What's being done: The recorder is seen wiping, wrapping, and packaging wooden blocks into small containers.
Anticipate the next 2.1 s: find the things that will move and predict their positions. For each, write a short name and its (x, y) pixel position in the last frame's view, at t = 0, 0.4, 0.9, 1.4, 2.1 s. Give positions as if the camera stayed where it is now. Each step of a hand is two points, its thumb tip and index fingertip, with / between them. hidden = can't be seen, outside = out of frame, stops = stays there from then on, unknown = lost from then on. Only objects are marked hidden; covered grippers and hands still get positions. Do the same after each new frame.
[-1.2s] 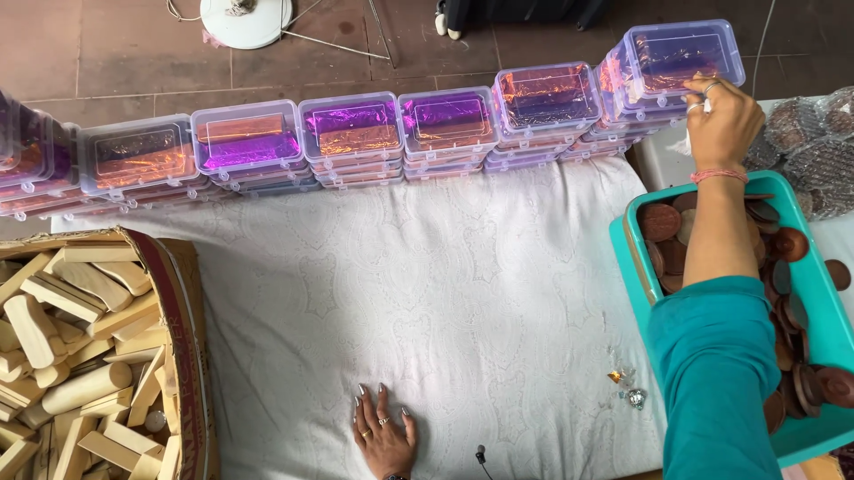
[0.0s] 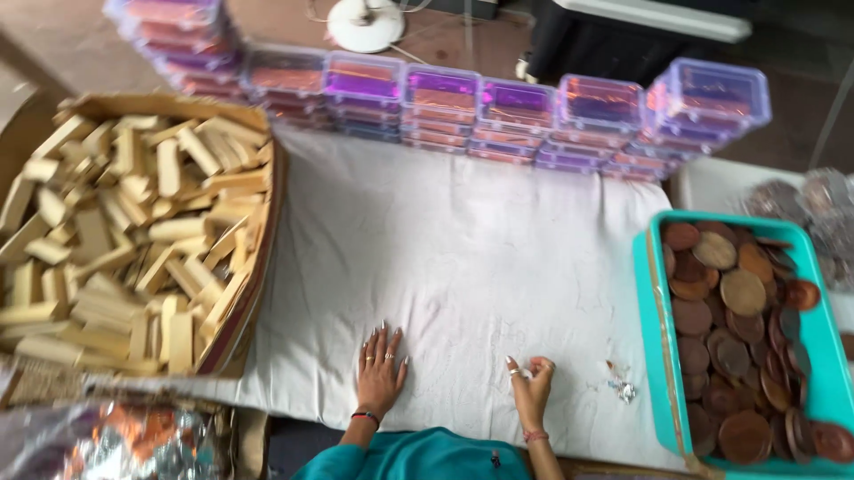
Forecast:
small white wiping cloth: (526, 373) (511, 361) (495, 377) (485, 353) (481, 368)
left hand: (404, 360)/(397, 330) (393, 381)/(392, 351) (318, 352)/(326, 333) (223, 256)/(212, 246) (260, 255)/(258, 253)
right hand: (511, 361)/(529, 360) (522, 361)/(533, 348) (512, 353)/(499, 349) (498, 359)/(499, 344) (498, 366)/(491, 355)

